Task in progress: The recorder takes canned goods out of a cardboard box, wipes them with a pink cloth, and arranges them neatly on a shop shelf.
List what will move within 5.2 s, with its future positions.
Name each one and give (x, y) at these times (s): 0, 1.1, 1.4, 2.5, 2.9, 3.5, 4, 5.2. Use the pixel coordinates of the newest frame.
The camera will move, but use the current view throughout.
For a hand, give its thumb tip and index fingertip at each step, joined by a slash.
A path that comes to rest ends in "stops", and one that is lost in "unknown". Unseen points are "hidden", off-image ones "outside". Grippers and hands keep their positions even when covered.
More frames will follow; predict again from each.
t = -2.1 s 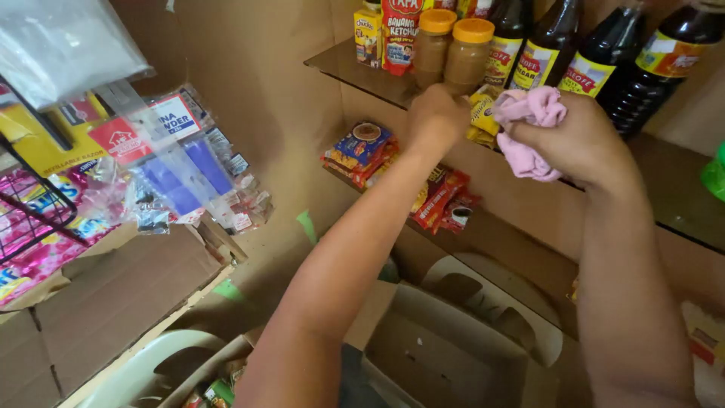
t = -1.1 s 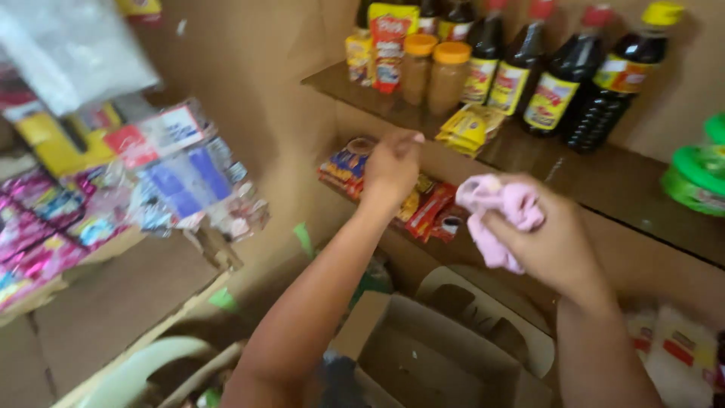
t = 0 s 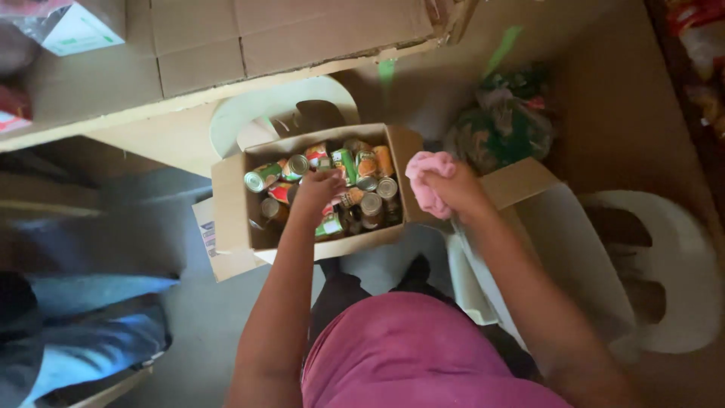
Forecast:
pink cloth: (428, 179) (359, 138) (368, 144) (392, 181) (405, 200) (382, 229) (406, 212) (395, 22)
green Fresca tuna can: hidden (342, 168) (344, 165) (364, 215) (363, 220) (366, 183) (370, 183) (378, 3)
left hand: (337, 176)/(343, 174) (346, 139)/(361, 145) (336, 150)/(354, 160) (351, 185)/(367, 163) (354, 213)/(357, 165) (342, 164)/(350, 174) (360, 171)/(354, 142) (368, 19)/outside
right hand: (420, 177)/(416, 181) (357, 133)/(361, 132) (372, 127)/(360, 121) (401, 189)/(394, 190) (396, 178)/(394, 177) (364, 232)/(374, 219) (392, 218)/(395, 208) (370, 30)/(378, 22)

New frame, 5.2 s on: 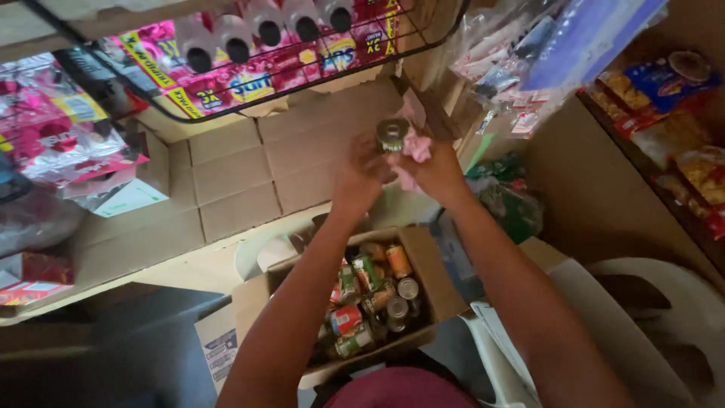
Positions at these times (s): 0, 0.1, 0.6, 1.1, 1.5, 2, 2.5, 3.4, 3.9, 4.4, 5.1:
pink cloth: (413, 153) (406, 139) (399, 87) (400, 76) (396, 93) (392, 93) (390, 233) (389, 234) (397, 266) (420, 276) (425, 254)
green Fresca tuna can: (392, 137) (387, 125) (377, 56) (382, 44) (379, 53) (375, 44) stops
green Fresca tuna can: hidden hidden hidden hidden hidden hidden (365, 248) (377, 260) (365, 277) (380, 282) (392, 299)
left hand: (394, 159)/(376, 135) (388, 140)/(369, 121) (377, 86)/(369, 57) (383, 76)/(375, 56) (389, 90)/(384, 66) (375, 100)/(369, 77) (362, 259)/(363, 248) (362, 263)/(369, 246) (342, 252)/(377, 246) (350, 262)/(358, 226) (387, 281)/(405, 279)
right hand: (393, 163)/(397, 155) (390, 145)/(411, 149) (391, 94)/(400, 94) (382, 77)/(392, 73) (383, 93)/(392, 89) (388, 137)/(393, 127) (382, 239)/(391, 233) (384, 240)/(379, 236) (389, 275)/(387, 264) (407, 269)/(405, 257) (416, 250)/(432, 263)

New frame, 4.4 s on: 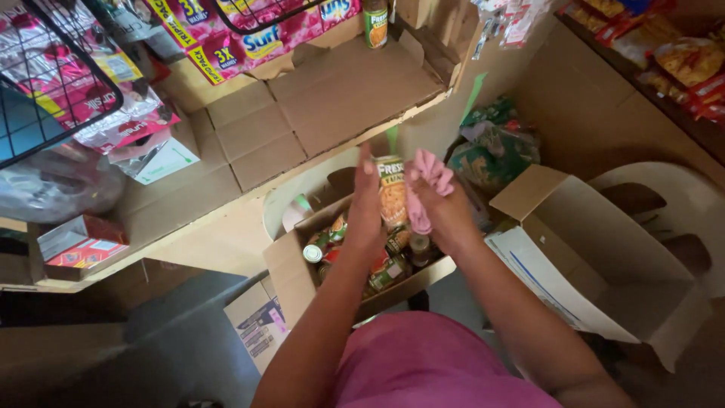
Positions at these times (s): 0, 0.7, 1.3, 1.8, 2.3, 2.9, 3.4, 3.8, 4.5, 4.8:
pink cloth: (427, 184) (431, 172) (428, 162) (429, 164) (424, 151) (395, 75) (378, 44) (378, 44) (382, 46) (384, 47)
green Fresca tuna can: (392, 192) (404, 212) (387, 194) (401, 182) (383, 160) (367, 40) (348, 15) (343, 2) (349, 4) outside
left hand: (365, 166)/(369, 146) (398, 187)/(414, 192) (370, 173)/(384, 176) (393, 184)/(373, 155) (388, 175)/(360, 150) (370, 63)/(357, 34) (351, 38)/(336, 13) (351, 22)/(331, 11) (355, 24)/(335, 12) (358, 17)/(339, 8)
right hand: (415, 175)/(413, 171) (422, 168)/(437, 181) (427, 153)/(426, 154) (414, 162)/(420, 165) (413, 147)/(415, 144) (386, 77)/(392, 75) (372, 39)/(374, 37) (374, 42)/(375, 41) stops

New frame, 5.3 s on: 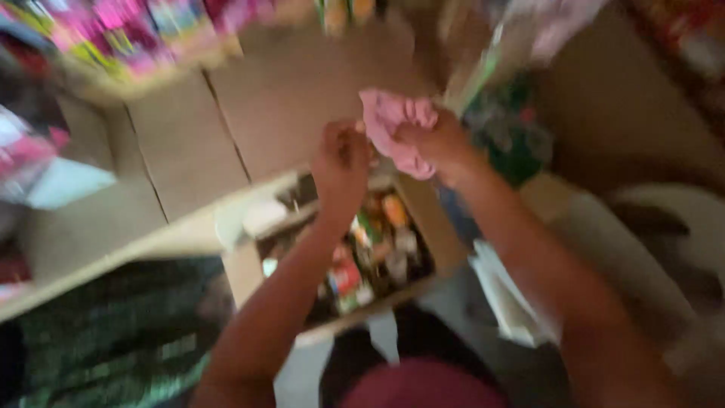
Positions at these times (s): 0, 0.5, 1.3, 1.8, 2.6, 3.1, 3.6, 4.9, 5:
pink cloth: (397, 128) (376, 211) (398, 197) (368, 247) (401, 222) (398, 218) (379, 241) (368, 154) (355, 129)
green Fresca tuna can: hidden (355, 226) (381, 231) (378, 234) (372, 240) (380, 254) (348, 238) (318, 85) (305, 58)
left hand: (358, 131)/(357, 127) (350, 226)/(340, 226) (372, 217)/(390, 222) (347, 226)/(370, 218) (386, 236)/(366, 218) (405, 274)/(379, 233) (325, 221)/(350, 209) (322, 98)/(303, 59) (311, 78)/(293, 38)
right hand: (397, 131)/(405, 130) (361, 215)/(370, 219) (385, 202)/(388, 206) (366, 271)/(371, 222) (388, 218)/(382, 216) (385, 221)/(390, 215) (374, 251)/(386, 235) (351, 150)/(325, 71) (336, 121)/(315, 64)

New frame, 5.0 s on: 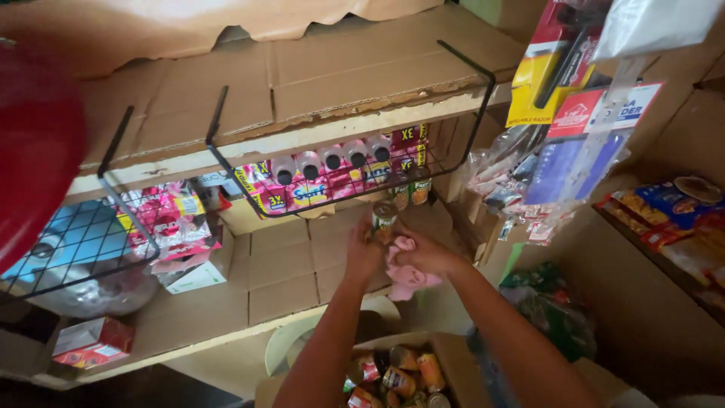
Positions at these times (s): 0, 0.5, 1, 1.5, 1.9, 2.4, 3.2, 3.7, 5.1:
pink cloth: (407, 270) (397, 238) (406, 234) (414, 225) (403, 315) (376, 352) (427, 340) (417, 347) (446, 323)
green Fresca tuna can: (383, 222) (379, 197) (381, 186) (386, 190) stops
green Fresca tuna can: hidden hidden hidden hidden hidden hidden (403, 365) (408, 384) (414, 350)
left hand: (383, 235)/(378, 212) (381, 222)/(370, 195) (389, 213)/(388, 194) (387, 224)/(389, 219) (376, 321)/(376, 304) (363, 367)/(357, 343) (392, 351)/(393, 340) (398, 342)/(403, 347) (414, 349)/(412, 333)
right hand: (395, 261)/(387, 227) (385, 223)/(381, 200) (392, 221)/(398, 213) (407, 215)/(411, 217) (398, 304)/(411, 305) (374, 343)/(381, 344) (418, 334)/(417, 330) (415, 353)/(416, 337) (441, 323)/(434, 313)

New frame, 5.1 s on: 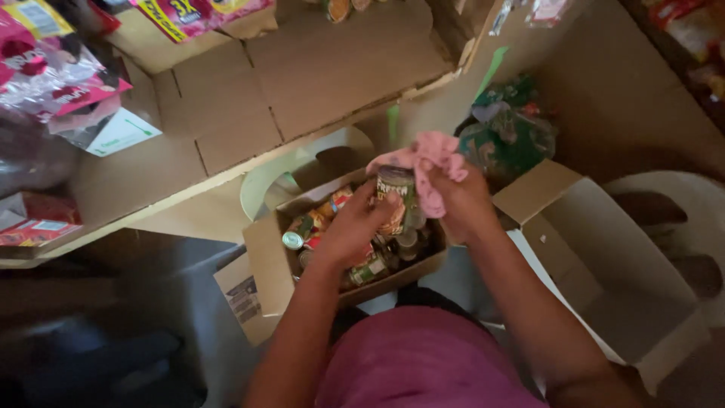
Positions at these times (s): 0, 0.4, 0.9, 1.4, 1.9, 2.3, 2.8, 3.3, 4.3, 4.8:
pink cloth: (431, 165) (410, 156) (358, 64) (360, 44) (352, 32) (362, 46) (382, 122) (363, 205) (365, 207) (390, 188)
green Fresca tuna can: (395, 199) (371, 118) (331, 38) (321, 8) outside (322, 12) (319, 32) stops
green Fresca tuna can: (298, 232) (298, 232) hidden hidden hidden hidden hidden (295, 214) (344, 211) (379, 210)
left hand: (394, 198)/(390, 181) (378, 139)/(357, 111) (328, 54)/(323, 38) (333, 47)/(321, 33) (345, 37)/(340, 10) (331, 53)/(325, 39) (353, 147)/(355, 128) (326, 220)/(309, 218) (356, 209)/(358, 206) (381, 209)/(385, 207)
right hand: (425, 166)/(415, 155) (398, 162)/(398, 153) (350, 63)/(350, 66) (350, 40)/(345, 43) (340, 24)/(340, 29) (354, 41)/(349, 42) (379, 126)/(372, 112) (357, 203)/(355, 197) (360, 200)/(367, 201) (380, 181)/(384, 179)

